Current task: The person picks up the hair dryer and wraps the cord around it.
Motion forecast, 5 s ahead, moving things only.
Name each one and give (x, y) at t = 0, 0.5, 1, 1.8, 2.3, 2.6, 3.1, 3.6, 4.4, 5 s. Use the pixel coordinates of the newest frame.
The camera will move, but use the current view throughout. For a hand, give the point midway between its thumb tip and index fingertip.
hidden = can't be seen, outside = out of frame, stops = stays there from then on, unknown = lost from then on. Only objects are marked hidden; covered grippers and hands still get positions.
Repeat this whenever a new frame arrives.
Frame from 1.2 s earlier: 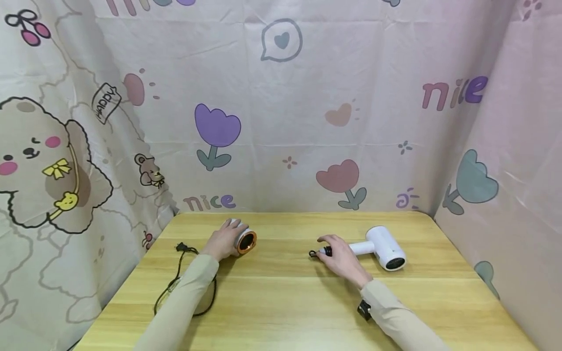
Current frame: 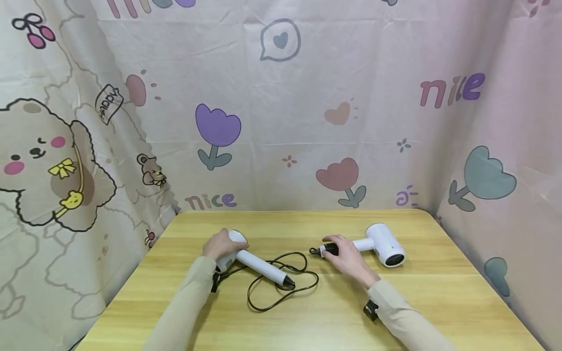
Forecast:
white hair dryer with orange ring and black cord: (249, 258) (254, 240) (266, 228) (267, 230) (273, 235) (276, 235) (273, 228) (270, 222) (274, 225) (273, 228)
left hand: (230, 245) (230, 231) (238, 220) (238, 223) (245, 224) (250, 224) (244, 221) (241, 220) (246, 221) (247, 223)
right hand: (318, 248) (307, 245) (300, 241) (305, 232) (306, 235) (305, 235) (309, 213) (310, 214) (317, 221) (314, 228)

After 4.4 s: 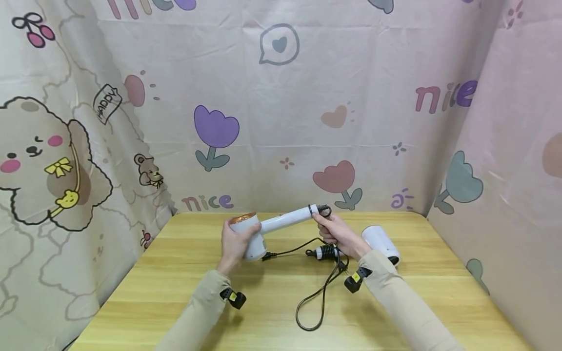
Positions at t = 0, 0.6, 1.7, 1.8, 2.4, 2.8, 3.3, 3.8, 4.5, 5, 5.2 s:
white hair dryer with orange ring and black cord: (270, 225) (269, 229) (271, 233) (271, 233) (263, 232) (267, 228) (268, 225) (257, 214) (261, 219) (270, 229) (272, 235)
left hand: (242, 222) (243, 224) (245, 225) (245, 225) (239, 220) (240, 220) (243, 219) (231, 216) (238, 222) (247, 229) (250, 230)
right hand: (314, 222) (311, 230) (313, 223) (314, 224) (320, 230) (316, 226) (307, 219) (307, 222) (316, 233) (326, 211) (324, 211)

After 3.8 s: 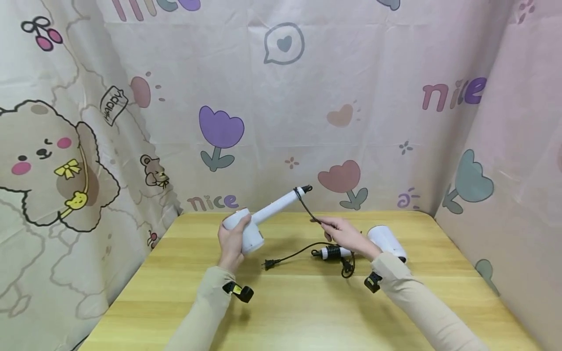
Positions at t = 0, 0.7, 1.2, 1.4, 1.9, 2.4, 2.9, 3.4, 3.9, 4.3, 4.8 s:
white hair dryer with orange ring and black cord: (263, 214) (266, 220) (275, 230) (278, 235) (279, 231) (276, 227) (275, 226) (275, 225) (273, 224) (271, 222) (269, 220)
left hand: (236, 216) (244, 223) (252, 229) (255, 230) (254, 227) (250, 223) (249, 223) (247, 221) (245, 221) (243, 221) (240, 221)
right hand: (312, 222) (322, 233) (332, 211) (330, 211) (322, 199) (317, 201) (316, 207) (314, 209) (312, 212) (313, 211) (315, 216)

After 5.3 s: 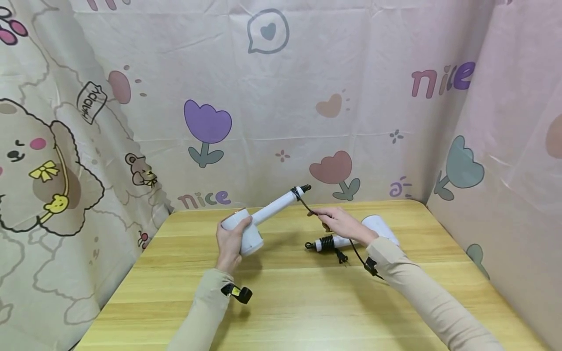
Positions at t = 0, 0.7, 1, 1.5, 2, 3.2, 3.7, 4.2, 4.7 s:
white hair dryer with orange ring and black cord: (261, 214) (263, 217) (262, 216) (265, 219) (269, 227) (273, 239) (267, 232) (263, 221) (258, 213)
left hand: (235, 217) (238, 218) (239, 218) (242, 221) (247, 230) (247, 234) (240, 227) (238, 222) (231, 218)
right hand: (307, 216) (313, 226) (310, 231) (308, 237) (321, 229) (314, 212) (310, 208) (304, 217) (304, 219)

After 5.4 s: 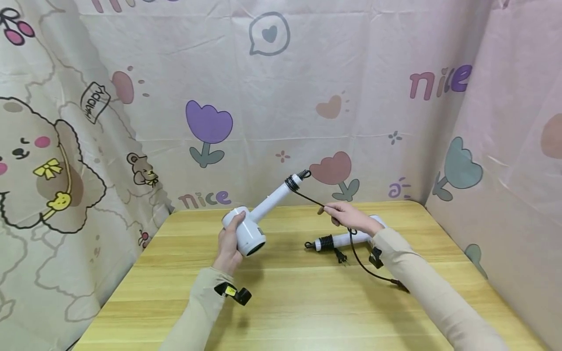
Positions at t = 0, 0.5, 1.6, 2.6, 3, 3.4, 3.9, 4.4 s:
white hair dryer with orange ring and black cord: (261, 210) (270, 223) (274, 225) (262, 214) (259, 209) (257, 208) (259, 209) (269, 218)
left hand: (235, 216) (245, 222) (249, 220) (236, 215) (232, 214) (231, 214) (236, 216) (247, 224)
right hand: (316, 213) (323, 214) (315, 197) (305, 207) (313, 226) (307, 226) (311, 206) (314, 199)

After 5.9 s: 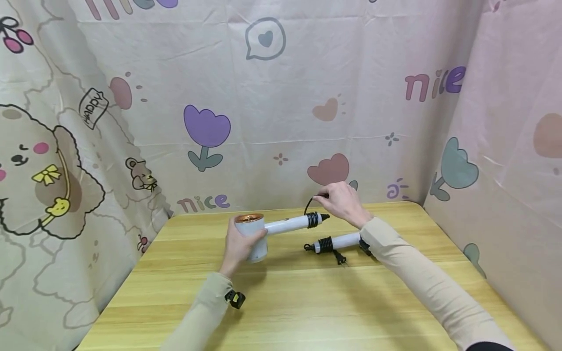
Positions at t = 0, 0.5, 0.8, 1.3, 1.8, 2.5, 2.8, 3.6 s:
white hair dryer with orange ring and black cord: (273, 228) (267, 220) (266, 216) (262, 211) (261, 209) (275, 220) (277, 226) (279, 234)
left hand: (248, 225) (242, 221) (240, 217) (236, 216) (236, 215) (254, 223) (255, 228) (255, 230)
right hand: (309, 199) (303, 204) (304, 205) (307, 213) (307, 218) (321, 214) (323, 203) (305, 205)

